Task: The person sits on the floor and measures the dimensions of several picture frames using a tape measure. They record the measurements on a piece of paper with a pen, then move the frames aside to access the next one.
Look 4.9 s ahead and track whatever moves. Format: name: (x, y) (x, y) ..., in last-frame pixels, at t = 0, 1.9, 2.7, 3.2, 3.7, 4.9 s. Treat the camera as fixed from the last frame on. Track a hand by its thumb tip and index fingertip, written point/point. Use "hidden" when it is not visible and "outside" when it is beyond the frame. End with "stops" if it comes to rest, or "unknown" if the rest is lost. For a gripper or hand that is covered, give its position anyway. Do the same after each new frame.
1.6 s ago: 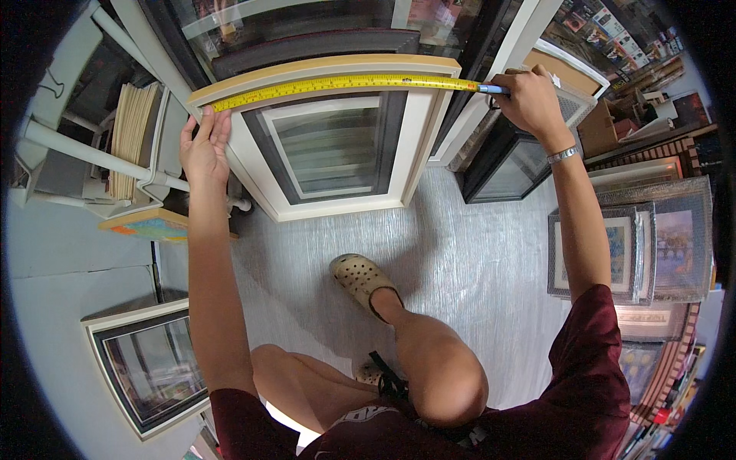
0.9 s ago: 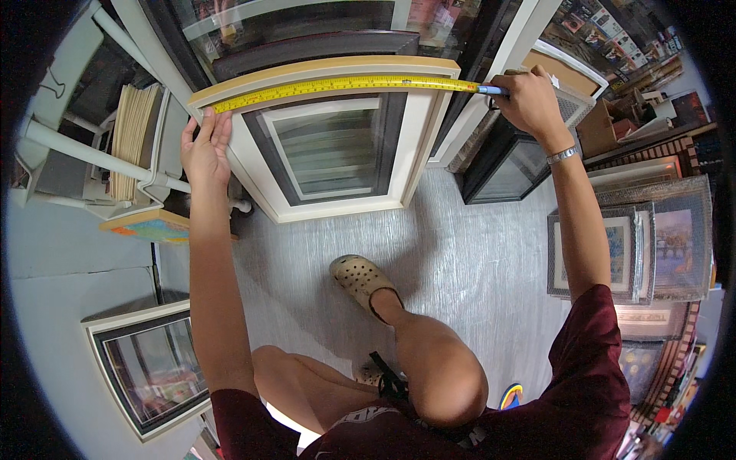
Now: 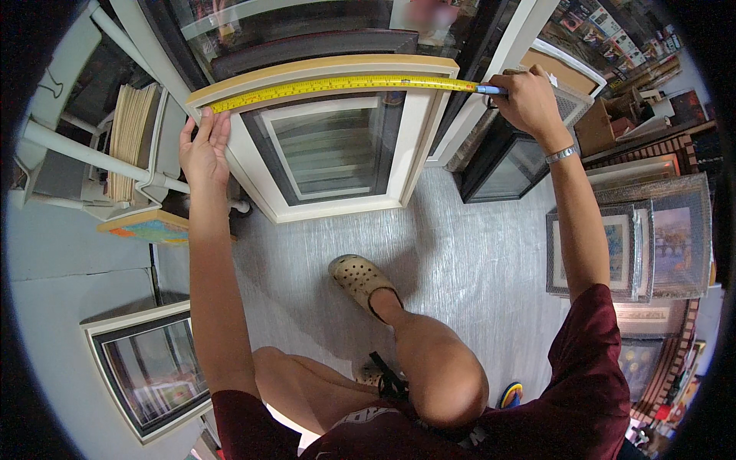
yellow and black tape measure: (357, 83) (260, 123) (239, 147) (239, 147) (242, 148) (303, 295)
light blue pen: (491, 90) hidden (199, 78) (200, 81) (208, 74) (311, 304)
large white sheet with handwritten measurements: (293, 428) (293, 428) (293, 428) (293, 428) (293, 428) (310, 411)
left hand: (207, 111)/(199, 114) (291, 215)/(289, 213) (291, 217)/(288, 215) (291, 217)/(288, 214) (290, 222)/(288, 218) (320, 431)/(313, 443)
right hand: (499, 93)/(493, 85) (222, 0)/(212, 7) (192, 52)/(199, 43) (193, 55)/(201, 47) (197, 47)/(208, 37) (315, 305)/(292, 297)

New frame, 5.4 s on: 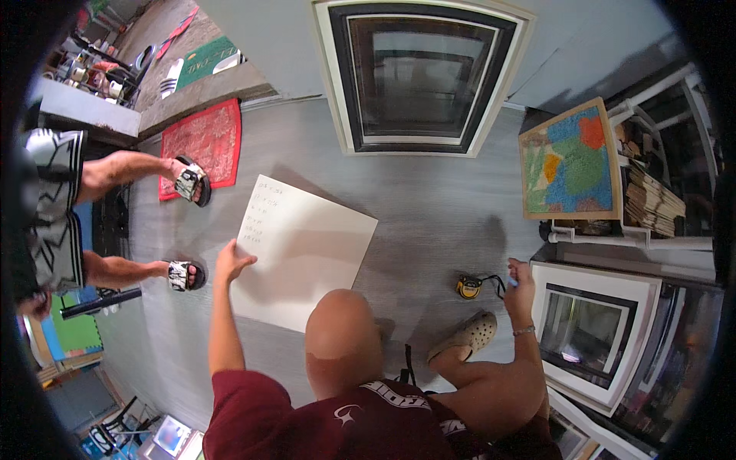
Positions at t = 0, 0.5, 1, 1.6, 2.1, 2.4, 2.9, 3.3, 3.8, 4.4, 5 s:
light blue pen: (513, 279) (666, 294) (613, 216) (547, 206) (555, 205) (562, 198) (556, 200) (560, 202) (566, 204) (702, 292) (471, 273)
large white sheet with handwritten measurements: (301, 253) (171, 53) hidden (655, 196) (647, 181) (627, 154) (604, 161) (628, 172) (617, 157) (596, 158) (477, 210)
left hand: (254, 261)/(242, 244) (136, 218)/(117, 196) (496, 153)/(479, 111) (468, 187)/(457, 150) (471, 187)/(461, 154) (471, 185)/(458, 153) (468, 183)/(456, 149) (472, 185)/(460, 150) (472, 185)/(459, 151) (463, 166)/(447, 139) (392, 183)/(396, 175)
right hand: (511, 271)/(512, 264) (672, 275)/(672, 245) (562, 177)/(566, 166) (493, 184)/(490, 184) (503, 183)/(496, 180) (513, 179)/(503, 175) (506, 173)/(500, 176) (516, 180)/(507, 178) (522, 171)/(518, 176) (704, 299)/(699, 222) (461, 290)/(465, 272)

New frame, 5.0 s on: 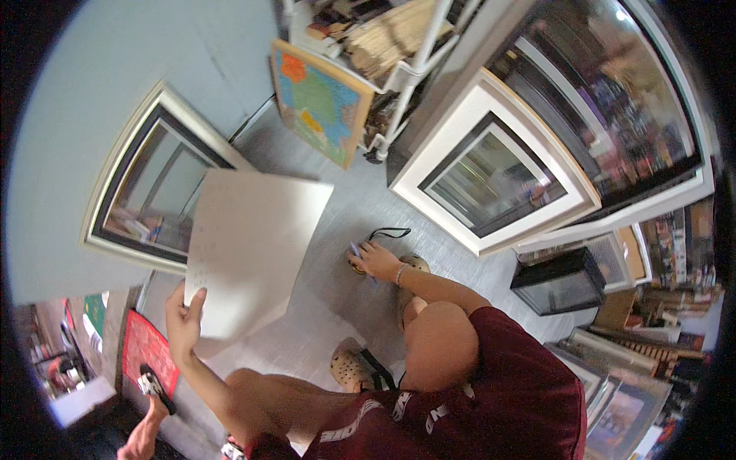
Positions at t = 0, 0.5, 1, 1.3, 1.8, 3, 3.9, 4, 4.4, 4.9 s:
yellow and black tape measure: (358, 263) (408, 244) (411, 241) (405, 251) stops
light blue pen: (355, 250) (425, 252) (420, 247) (434, 194) (140, 231) (175, 232) (177, 223) (177, 223) (185, 215) (187, 196)
large white sheet with handwritten measurements: (251, 247) (285, 269) (240, 181) (200, 189) (154, 213) (134, 234) (138, 228) (138, 229) (138, 229) (141, 222)
left hand: (201, 294)/(200, 285) (234, 260)/(232, 251) (189, 246)/(178, 223) (183, 259)/(170, 239) (169, 272)/(167, 247) (169, 280)/(167, 255) (171, 278)/(170, 251) (171, 278)/(169, 251) (170, 277)/(170, 252) (174, 272)/(176, 247)
right hand: (364, 268)/(350, 255) (410, 254)/(407, 239) (407, 251)/(419, 228) (429, 190)/(422, 162) (123, 241)/(110, 228) (156, 247)/(157, 255) (156, 238)/(158, 248) (156, 237)/(158, 247) (169, 235)/(165, 243) (169, 212)/(166, 221)

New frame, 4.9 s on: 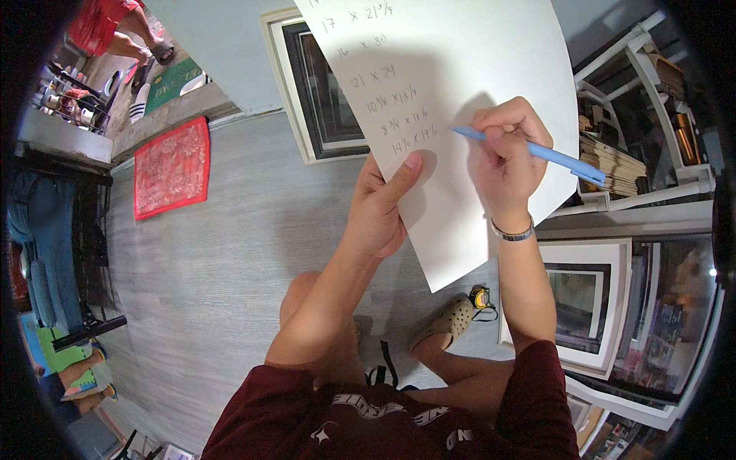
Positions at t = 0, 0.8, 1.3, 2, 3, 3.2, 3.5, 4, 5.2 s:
yellow and black tape measure: (481, 298) (481, 298) (478, 299) (474, 295) (475, 202) (436, 153) (394, 155) (378, 154) (362, 155)
light blue pen: (532, 149) (607, 268) (486, 314) (475, 304) (490, 230) (444, 174) (398, 183) (387, 173) (371, 178)
large white sheet with handwritten measurements: (454, 98) (469, 143) (389, 230) (375, 231) (350, 232) stops
left hand: (416, 157)/(424, 140) (407, 173)/(414, 154) (387, 212)/(389, 204) (362, 194)/(364, 178) (460, 170)/(488, 188) (410, 143)/(449, 144) (369, 149)/(390, 140) (364, 149)/(389, 145) (348, 148)/(374, 144)
right hand: (491, 129)/(483, 130) (618, 232)/(617, 187) (478, 309)/(496, 298) (466, 300)/(489, 289) (465, 219)/(486, 167) (416, 175)/(436, 134) (369, 166)/(387, 138) (360, 165)/(377, 139) (341, 167)/(358, 140)

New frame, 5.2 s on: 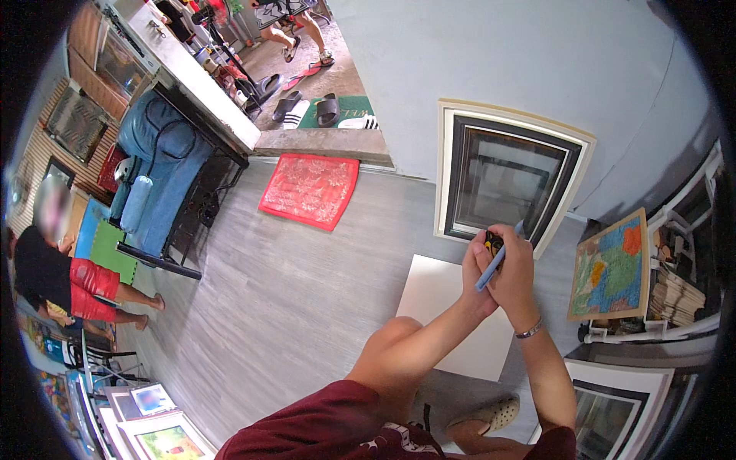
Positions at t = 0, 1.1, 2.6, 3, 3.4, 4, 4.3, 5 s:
yellow and black tape measure: (492, 244) (496, 245) (513, 253) (508, 251) (495, 249) (495, 253) (497, 252) (501, 255)
light blue pen: (495, 263) (498, 266) (511, 279) (506, 279) (497, 275) (501, 272) (504, 272) (508, 276)
right hand: (477, 248)/(494, 232) (481, 249)/(497, 234) (496, 256)/(511, 239) (492, 256)/(506, 238) (484, 258)/(501, 237) (484, 259)/(503, 240) (486, 259)/(505, 240) (489, 262)/(509, 242)

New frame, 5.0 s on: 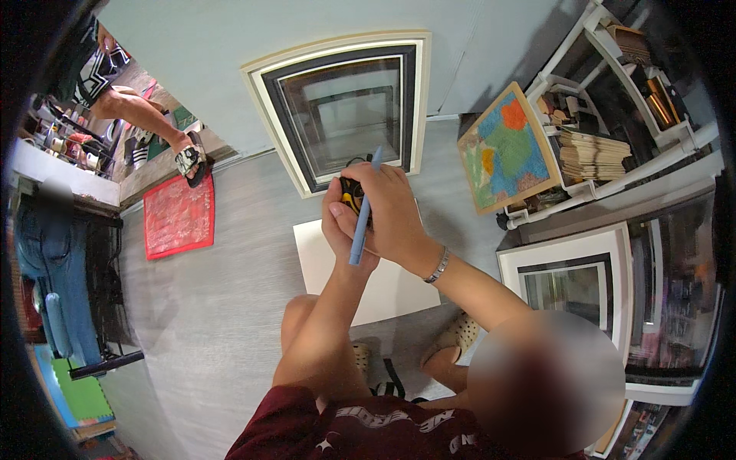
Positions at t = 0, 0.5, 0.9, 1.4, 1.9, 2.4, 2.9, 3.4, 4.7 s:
yellow and black tape measure: (350, 193) (375, 178) (400, 220) (375, 271) (395, 244) (353, 257) (426, 204) (381, 97) (353, 73)
light blue pen: (365, 213) (385, 216) (400, 201) (434, 236) (438, 191) (352, 284) (425, 231) (474, 96) (433, 65)
left hand: (322, 189)/(355, 174) (358, 166)/(378, 163) (403, 230)/(389, 217) (381, 275)/(374, 260) (394, 230)/(390, 228) (341, 257)/(363, 232) (425, 210)/(417, 200) (293, 117)/(281, 118) (272, 93)/(254, 101)
right hand: (335, 209)/(349, 176) (356, 190)/(360, 163) (383, 178)/(388, 165) (430, 233)/(431, 226) (443, 190)/(427, 180) (336, 276)/(334, 239) (416, 218)/(421, 180) (475, 93)/(474, 89) (434, 62)/(441, 60)

